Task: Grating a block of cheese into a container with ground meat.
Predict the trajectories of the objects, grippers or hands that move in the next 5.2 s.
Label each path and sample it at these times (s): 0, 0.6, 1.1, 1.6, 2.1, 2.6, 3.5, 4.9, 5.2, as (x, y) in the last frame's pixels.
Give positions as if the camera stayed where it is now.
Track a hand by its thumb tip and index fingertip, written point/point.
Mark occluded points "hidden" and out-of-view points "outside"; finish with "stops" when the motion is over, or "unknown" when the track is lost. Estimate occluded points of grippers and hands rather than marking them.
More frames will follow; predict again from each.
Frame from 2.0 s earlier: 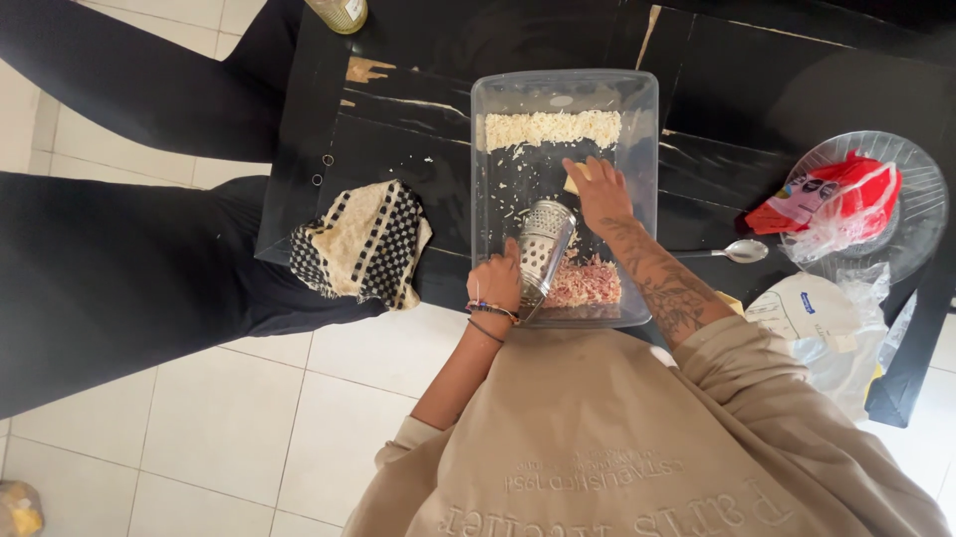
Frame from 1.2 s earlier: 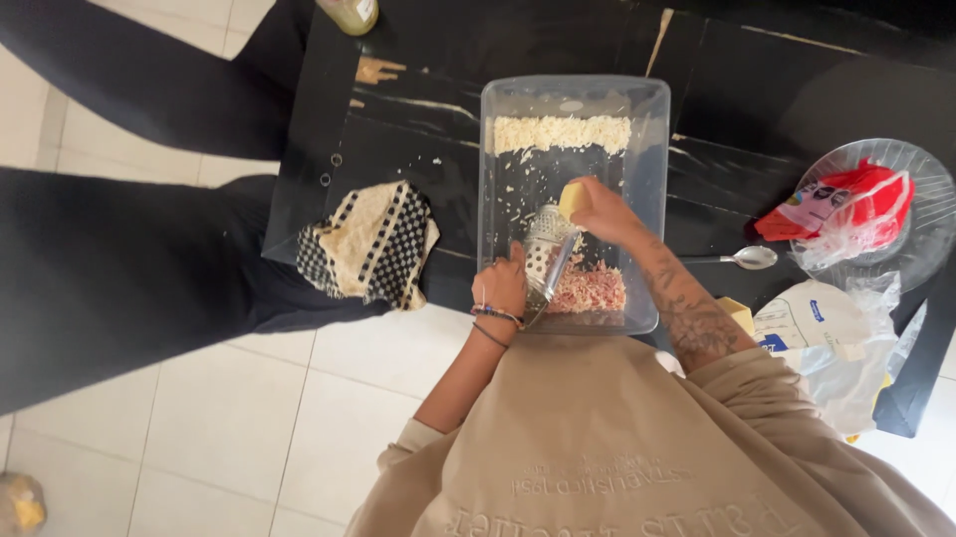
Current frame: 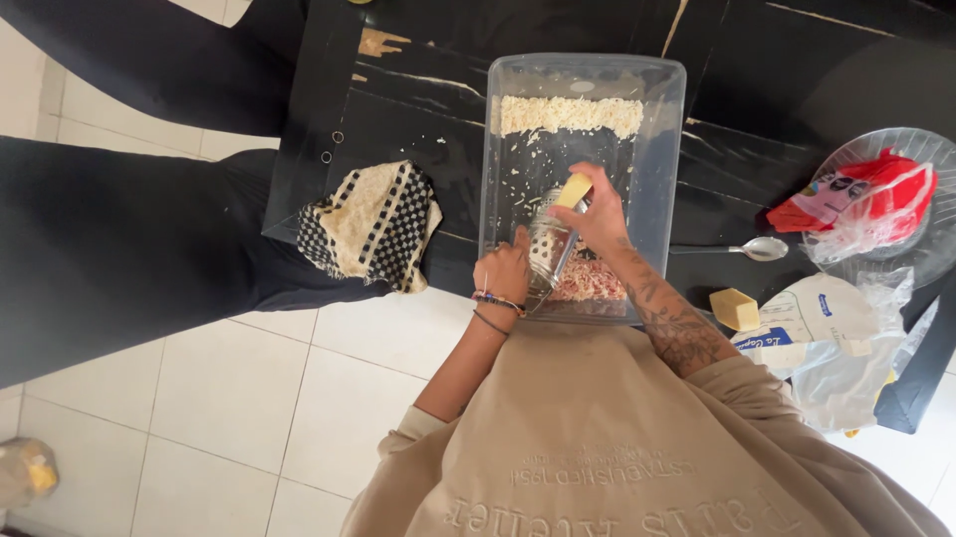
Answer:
pale yellow cheese block: (574, 191) (603, 174) (578, 203) (581, 193) stops
right hand: (550, 212)/(573, 170) (578, 189)/(609, 154) (571, 201)/(566, 187) (559, 215)/(564, 209) (558, 219)/(555, 215) (559, 208)/(558, 205) (565, 209)/(564, 206) (565, 195)/(570, 190) (556, 222)/(559, 221)

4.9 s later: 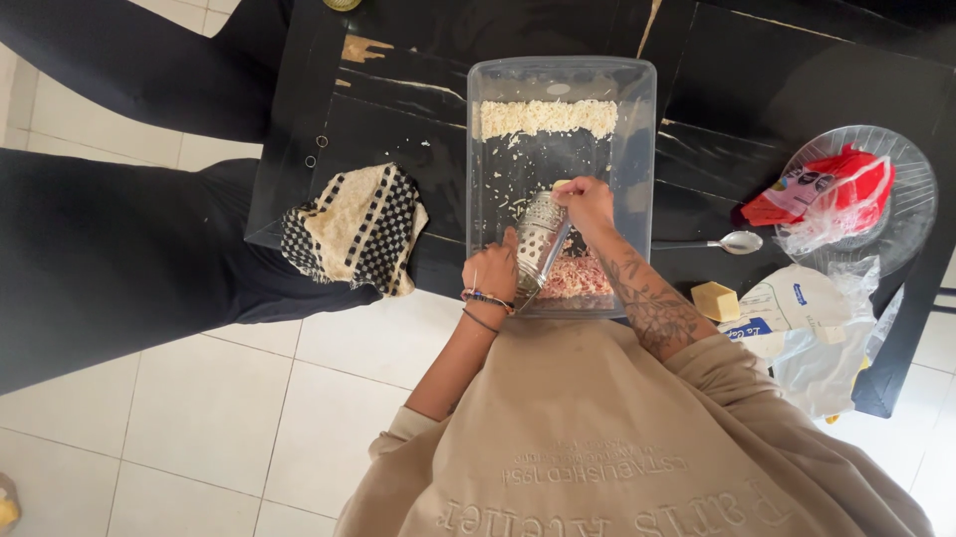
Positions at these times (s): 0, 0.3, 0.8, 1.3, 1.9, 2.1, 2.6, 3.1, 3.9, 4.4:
right hand: (555, 195)/(560, 191) (547, 222)/(550, 221) (547, 207)/(557, 209) (582, 214)/(562, 180) (561, 210)/(575, 179) (553, 219)/(560, 186) (553, 219)/(555, 188) (549, 235)/(543, 205) (547, 216)/(551, 192) (573, 209)/(556, 181)

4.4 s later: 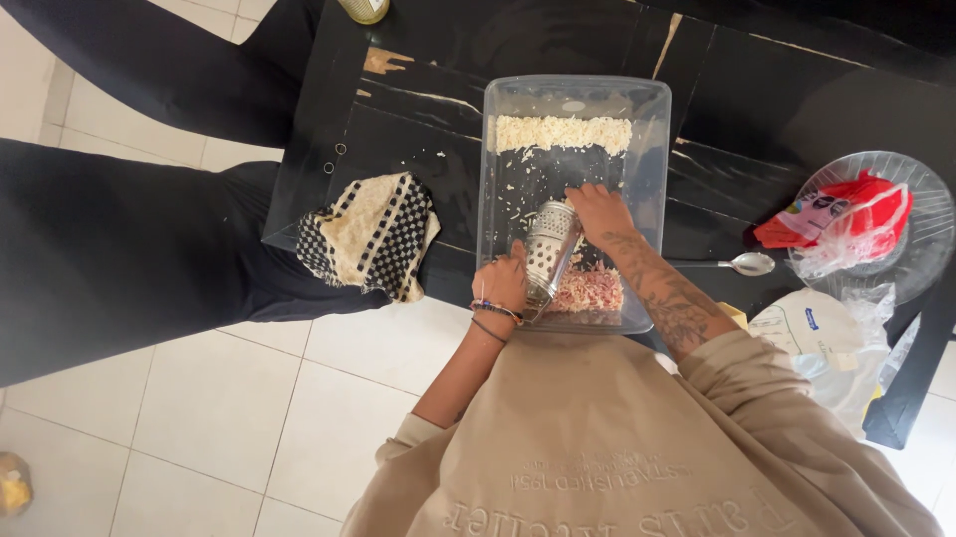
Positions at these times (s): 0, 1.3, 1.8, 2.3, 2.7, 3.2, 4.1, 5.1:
pale yellow cheese block: hidden (575, 211) (571, 207) (581, 197) (597, 207) (573, 216) (566, 203) (572, 220)
right hand: (585, 220)/(568, 193) (559, 232)/(577, 187) (554, 228)/(570, 181) (567, 217)/(584, 174) (586, 210)/(607, 180) (556, 237)/(576, 191) (552, 224)/(567, 180) (558, 232)/(578, 197)

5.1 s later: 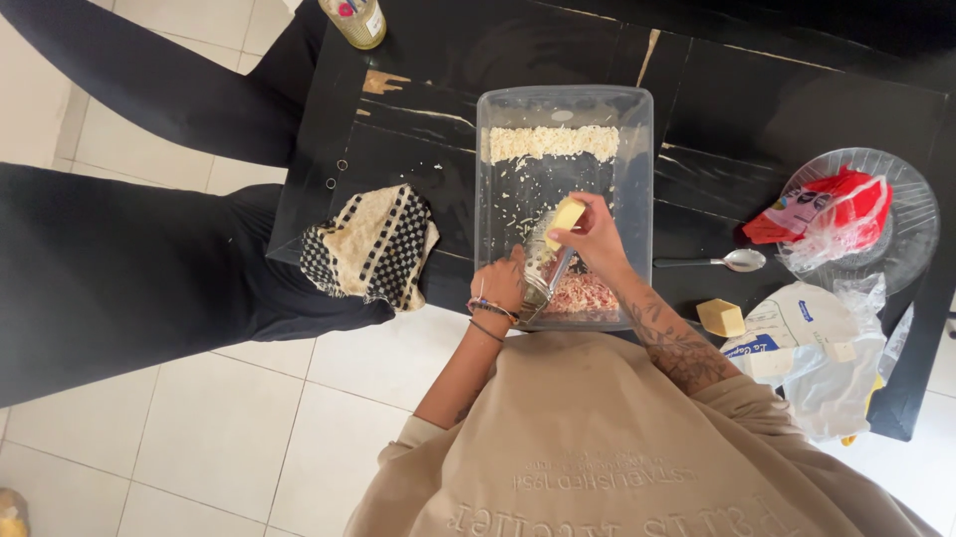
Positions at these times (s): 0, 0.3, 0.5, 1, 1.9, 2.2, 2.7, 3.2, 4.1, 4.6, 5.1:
pale yellow cheese block: (565, 219) (566, 214) (566, 213) (566, 210) (588, 194) (571, 217) (570, 214) (575, 212) (582, 213) (580, 229) (577, 223)
right hand: (553, 232)/(570, 197) (553, 231)/(573, 194) (551, 233)/(573, 194) (551, 230)/(571, 187) (570, 210)/(595, 175) (563, 220)/(579, 195) (555, 230)/(580, 196) (557, 227)/(586, 193) (577, 216)/(589, 194) (567, 231)/(593, 211) (560, 233)/(586, 205)

